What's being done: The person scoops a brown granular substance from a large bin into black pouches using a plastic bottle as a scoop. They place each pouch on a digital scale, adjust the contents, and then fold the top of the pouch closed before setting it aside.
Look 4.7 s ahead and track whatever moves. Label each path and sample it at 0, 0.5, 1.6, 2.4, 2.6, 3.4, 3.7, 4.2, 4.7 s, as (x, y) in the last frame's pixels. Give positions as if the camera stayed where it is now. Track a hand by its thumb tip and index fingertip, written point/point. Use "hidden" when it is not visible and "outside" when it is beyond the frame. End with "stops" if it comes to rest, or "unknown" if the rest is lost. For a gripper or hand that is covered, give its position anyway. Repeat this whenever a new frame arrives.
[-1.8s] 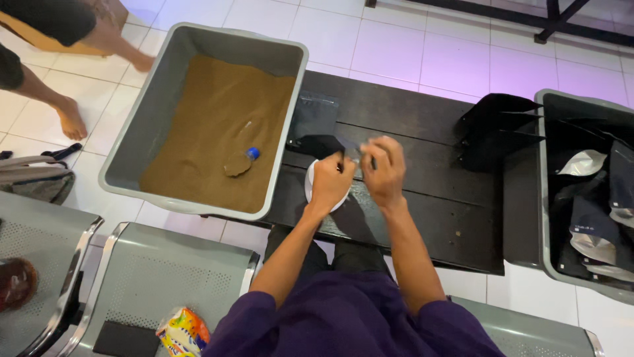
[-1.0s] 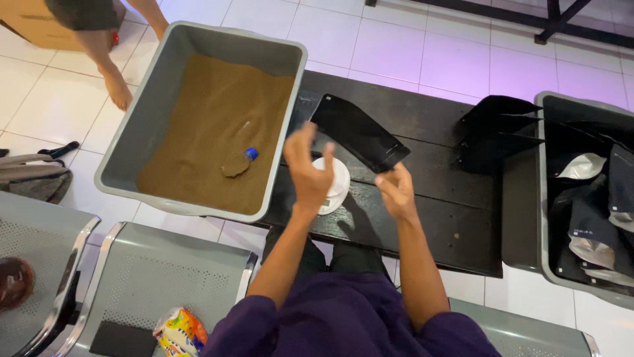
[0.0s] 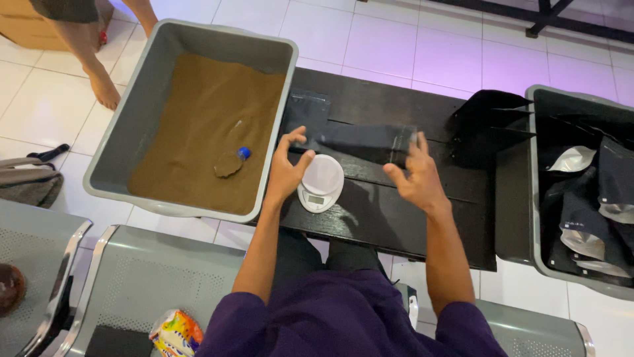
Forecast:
black stand-up pouch: (361, 142) (326, 170) (124, 141) (125, 138) (127, 136) (174, 135) (170, 129) (155, 128) (170, 130)
clear plastic bottle scoop with blue cap: (232, 163) (232, 163) (227, 171) (220, 157) (218, 153) (190, 99) (210, 69) (219, 170) (225, 85)
left hand: (313, 153)/(305, 141) (336, 201)/(337, 137) (140, 144)/(99, 131) (143, 141)/(102, 127) (147, 141)/(102, 126) (198, 149)/(161, 119) (190, 144)/(153, 118) (180, 140)/(134, 117) (190, 144)/(155, 118)
right hand: (389, 165)/(392, 163) (336, 192)/(342, 173) (232, 176)/(233, 161) (218, 166)/(208, 148) (219, 160)/(211, 149) (202, 92)/(185, 88) (227, 70)/(207, 50) (222, 178)/(215, 172) (235, 87)/(223, 78)

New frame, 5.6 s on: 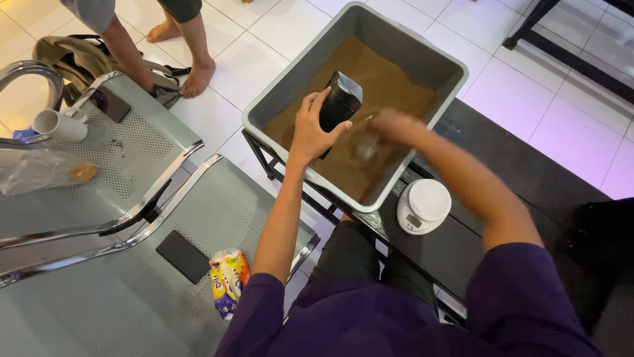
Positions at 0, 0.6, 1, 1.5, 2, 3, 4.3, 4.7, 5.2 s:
clear plastic bottle scoop with blue cap: (368, 145) (393, 115) (387, 77) (393, 87) (352, 151) (393, 68) (376, 77) (363, 115) (361, 130)
left hand: (351, 125)/(330, 87) (351, 130)/(331, 91) (351, 130)/(336, 95) (349, 123)/(333, 90) (348, 123)/(327, 89) (349, 122)/(333, 92) (352, 126)/(337, 94) (345, 114)/(323, 84) (343, 114)/(321, 85)
right hand: (383, 140)/(379, 134) (404, 123)/(398, 111) (400, 83)/(390, 71) (409, 90)/(406, 78) (354, 163)/(350, 153) (408, 69)/(399, 51) (397, 75)/(381, 62) (377, 109)/(376, 101) (371, 138)/(361, 128)

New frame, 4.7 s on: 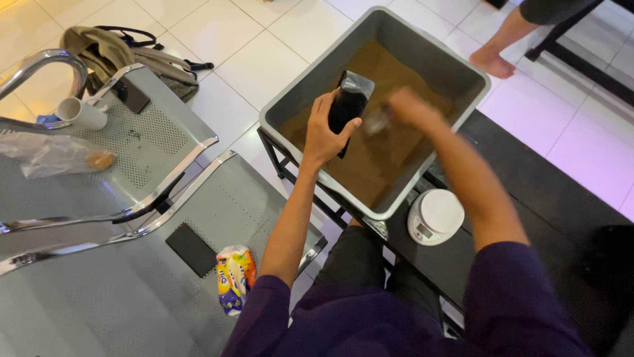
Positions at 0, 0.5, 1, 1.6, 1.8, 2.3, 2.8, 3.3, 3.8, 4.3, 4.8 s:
black stand-up pouch: (349, 105) (347, 106) (356, 112) (353, 111) (354, 111) (352, 110) (354, 112) (353, 111) (352, 110) (493, 183) (504, 281)
clear plastic bottle scoop with blue cap: (377, 121) (374, 137) (411, 76) (409, 84) (391, 156) (385, 139) (406, 74) (398, 100) (351, 161) stops
left hand: (360, 119)/(340, 88) (358, 119)/(338, 89) (362, 127)/(349, 95) (361, 124)/(346, 92) (364, 125)/(345, 93) (363, 125)/(345, 93) (362, 126)/(349, 96) (361, 123)/(346, 94) (366, 122)/(347, 91) (479, 203)/(475, 166) (476, 266)/(494, 256)
right hand: (391, 116)/(391, 108) (384, 144)/(375, 133) (436, 76)/(421, 62) (430, 84)/(419, 72) (403, 149)/(393, 144) (398, 151)/(390, 142) (429, 76)/(415, 63) (411, 99)/(411, 95) (349, 143)/(358, 135) (502, 203)/(505, 204) (509, 295)/(521, 292)

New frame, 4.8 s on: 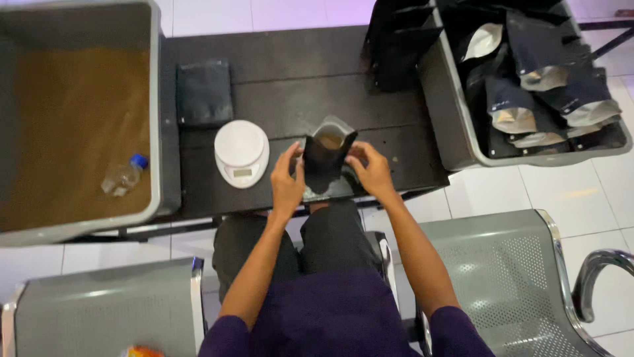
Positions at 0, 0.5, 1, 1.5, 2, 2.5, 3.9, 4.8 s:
black stand-up pouch: (328, 152) (325, 154) (326, 151) (247, 121) (229, 126) (229, 126) (144, 126) (146, 129)
left hand: (300, 162)/(299, 142) (298, 163)/(302, 158) (303, 162)/(300, 149) (221, 135)/(221, 130) (189, 148)/(183, 131) (197, 148)/(192, 135) (163, 149)/(161, 136) (165, 150)/(163, 140)
right hand: (345, 158)/(349, 148) (332, 164)/(335, 161) (342, 159)/(347, 143) (268, 127)/(271, 126) (271, 124)/(271, 109) (267, 133)/(270, 116) (175, 144)/(168, 90) (180, 145)/(162, 92)

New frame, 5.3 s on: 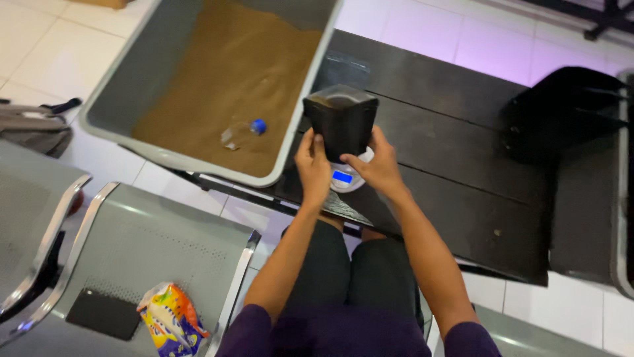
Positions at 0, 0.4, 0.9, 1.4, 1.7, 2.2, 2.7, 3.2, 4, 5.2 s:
black stand-up pouch: (342, 122) (359, 134) (353, 131) (357, 134) (353, 126) (307, 103) (292, 108) (303, 108) (366, 129) (366, 129)
left hand: (317, 136)/(321, 124) (324, 140)/(319, 120) (306, 139)/(310, 130) (330, 144)/(328, 128) (329, 134)/(330, 129) (310, 128)/(310, 119) (308, 129)/(308, 119) (308, 134)/(309, 126) (312, 136)/(316, 124) (319, 137)/(320, 128)
right hand: (341, 156)/(359, 126) (374, 155)/(389, 133) (376, 152)/(381, 137) (375, 151)/(375, 149) (371, 155)/(378, 147) (339, 142)/(365, 98) (331, 134)/(335, 83) (339, 143)/(355, 103) (394, 149)/(405, 131) (380, 152)/(386, 140)

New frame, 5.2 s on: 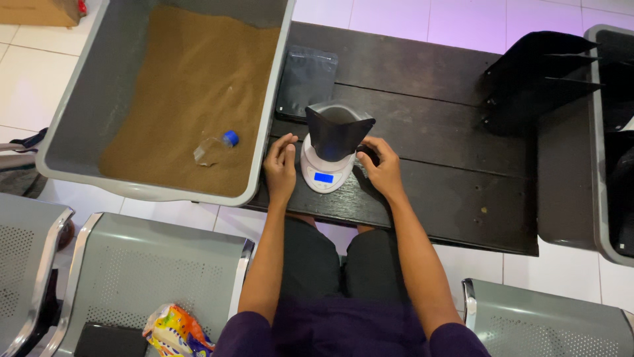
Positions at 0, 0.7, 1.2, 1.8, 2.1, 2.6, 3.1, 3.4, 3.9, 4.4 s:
black stand-up pouch: (337, 131) (337, 131) (337, 131) (315, 119) (277, 118) (256, 125) (265, 117) (290, 115) (332, 127) (331, 131)
left hand: (291, 145)/(291, 135) (291, 146)/(291, 135) (290, 146)/(286, 132) (300, 135)/(304, 133) (282, 141)/(286, 140) (279, 142)/(278, 140) (272, 145)/(275, 142) (280, 140)/(277, 138) (298, 139)/(295, 126) (277, 146)/(281, 137)
right hand: (356, 151)/(359, 139) (354, 151)/(357, 142) (353, 153)/(356, 144) (342, 159)/(356, 139) (308, 156)/(335, 110) (293, 146)/(290, 88) (301, 155)/(311, 111) (312, 161)/(333, 127) (340, 158)/(358, 129) (370, 149)/(375, 136)

